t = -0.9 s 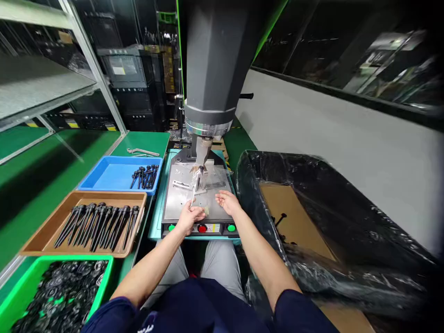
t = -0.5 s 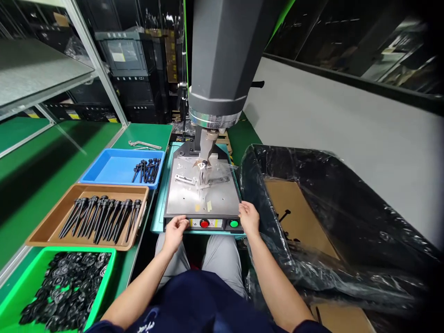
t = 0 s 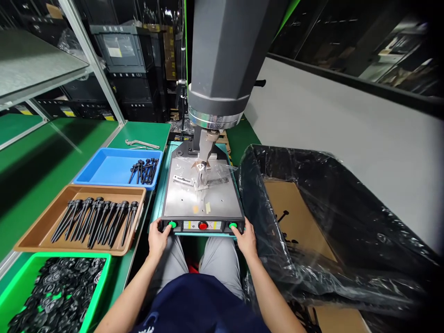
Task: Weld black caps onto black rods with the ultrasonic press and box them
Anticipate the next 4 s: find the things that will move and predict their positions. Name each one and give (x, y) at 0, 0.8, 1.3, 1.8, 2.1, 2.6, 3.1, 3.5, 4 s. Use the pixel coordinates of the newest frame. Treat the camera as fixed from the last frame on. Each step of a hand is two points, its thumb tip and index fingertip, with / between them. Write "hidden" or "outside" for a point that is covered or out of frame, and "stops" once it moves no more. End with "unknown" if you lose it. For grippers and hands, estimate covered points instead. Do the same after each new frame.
black rod with cap: (204, 166) (204, 166) (204, 166) (204, 166) (204, 166) (204, 166) (205, 167) (206, 165) (206, 207)
clear plastic film sheet: (210, 174) (210, 174) (210, 174) (210, 174) (210, 176) (205, 175) (203, 174) stops
left hand: (170, 224)/(162, 218) (170, 225)/(162, 218) (180, 215)/(180, 211) (190, 190)/(196, 194) (195, 195)/(192, 189) (197, 190)/(186, 177) (198, 185)/(184, 170) (197, 185)/(182, 169) (199, 201)/(185, 184)
right hand: (234, 225)/(243, 216) (234, 226)/(242, 216) (234, 226)/(242, 216) (238, 227)/(243, 221) (224, 223)/(224, 216) (189, 204)/(187, 201) (202, 167)/(203, 162) (203, 164)/(204, 161) (208, 193)/(209, 192)

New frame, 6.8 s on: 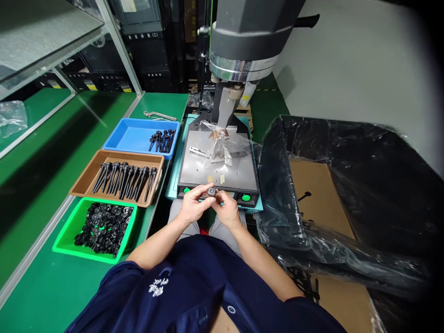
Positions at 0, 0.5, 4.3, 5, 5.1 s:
black rod with cap: (212, 192) (163, 175) (213, 191) (220, 206) (221, 207)
left hand: (216, 199)/(216, 186) (167, 185)/(168, 185) (216, 196)/(216, 189) (211, 206)/(213, 193) (211, 206)/(214, 194)
right hand: (211, 199)/(213, 200) (200, 210)/(201, 203) (298, 230)/(287, 235) (230, 214)/(223, 210) (229, 215)/(222, 213)

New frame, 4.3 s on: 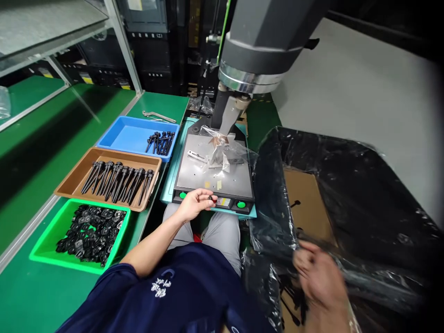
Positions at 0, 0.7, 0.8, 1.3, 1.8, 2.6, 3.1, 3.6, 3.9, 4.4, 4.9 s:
black rod with cap: (210, 197) (217, 213) (218, 214) (217, 212) (224, 226) (230, 230) (230, 232) (228, 233) (225, 228) (219, 207) (221, 156)
clear plastic film sheet: (225, 151) (225, 151) (225, 151) (225, 151) (225, 151) (225, 151) (225, 151) (226, 152) (224, 156) (227, 154) (217, 148)
left hand: (214, 203)/(213, 195) (209, 213)/(211, 200) (209, 214)/(212, 201) (212, 210)/(214, 200) (224, 213)/(230, 202) (210, 175)/(204, 172) (208, 173)/(205, 173) (205, 170)/(202, 174) (208, 171)/(203, 173) (204, 165)/(205, 164) (204, 164)/(205, 163)
right hand: (292, 239)/(281, 243) (226, 222)/(219, 217) (226, 223)/(218, 220) (223, 221)/(217, 219) (225, 214)/(217, 216) (232, 212)/(224, 211) (233, 214)/(224, 213) (231, 214)/(222, 213) (226, 208)/(223, 211) (215, 188)/(214, 191) (219, 155)/(219, 151)

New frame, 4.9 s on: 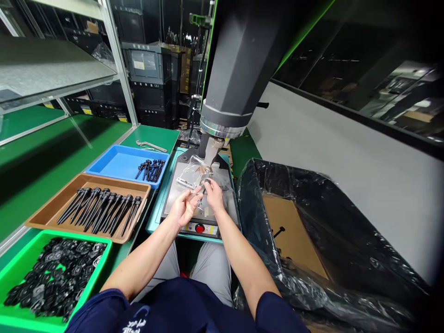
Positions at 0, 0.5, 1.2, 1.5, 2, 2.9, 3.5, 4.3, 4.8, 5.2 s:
black rod with cap: (207, 183) (210, 171) stops
clear plastic film sheet: (202, 177) (202, 175) (202, 177) (204, 178) (205, 183) (208, 188) (203, 199) (217, 184) (219, 220) (224, 238)
left hand: (191, 191)/(192, 190) (190, 188)/(188, 189) (189, 188)/(188, 190) (188, 189)/(186, 191) (186, 193)/(183, 196) (195, 206)/(193, 212) (200, 234)/(201, 234) (191, 170)/(196, 174) (202, 194)/(212, 204) (206, 222)/(214, 215)
right hand: (205, 183)/(205, 179) (207, 170)/(207, 167) (206, 170)/(208, 168) (208, 172)/(210, 166) (213, 181)/(215, 176) (222, 184)/(223, 181) (234, 185)/(234, 186) (235, 199)/(237, 196) (238, 238)/(235, 229) (247, 266)/(239, 250)

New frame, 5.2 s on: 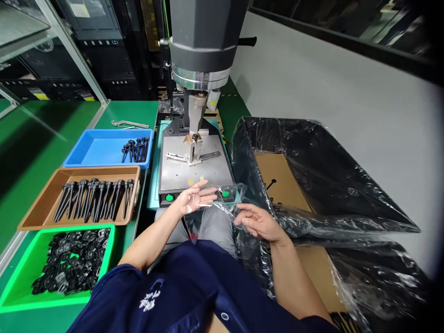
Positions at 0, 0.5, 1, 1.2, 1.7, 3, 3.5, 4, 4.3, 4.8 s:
clear plastic film sheet: (221, 200) (220, 192) (216, 191) (215, 189) (212, 170) (196, 174) (200, 161) (197, 162) (193, 158) (191, 152)
left hand: (201, 190)/(209, 182) (199, 209)/(208, 197) (187, 217)/(196, 210) (181, 219)/(190, 212) (173, 211)/(178, 199) (149, 149)/(153, 154) (152, 133)/(157, 132) (157, 136)/(159, 142) (164, 136)/(164, 140) (162, 127)/(162, 132)
right hand: (244, 218)/(236, 206) (245, 226)/(244, 209) (228, 176)/(222, 172) (220, 181)/(213, 171) (235, 160)/(239, 154) (243, 169)/(240, 170) (241, 170)/(240, 166) (236, 158)/(233, 162) (222, 144)/(222, 151) (218, 132)/(217, 139)

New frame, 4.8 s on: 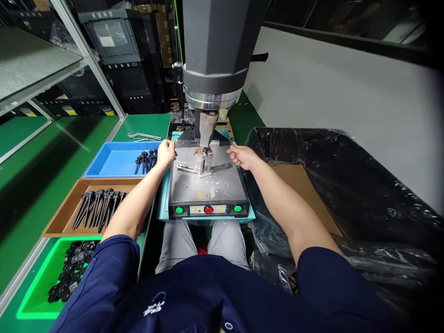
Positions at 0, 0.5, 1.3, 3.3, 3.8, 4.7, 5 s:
clear plastic film sheet: (202, 165) (202, 160) (201, 164) (200, 174) stops
left hand: (174, 141)/(174, 146) (173, 129)/(175, 132) (177, 131)/(178, 133) (177, 211)/(169, 205) (177, 210)/(170, 206) (168, 209)/(167, 205) (177, 208)/(173, 203)
right hand: (230, 145)/(229, 152) (225, 132)/(228, 138) (223, 135)/(226, 139) unknown

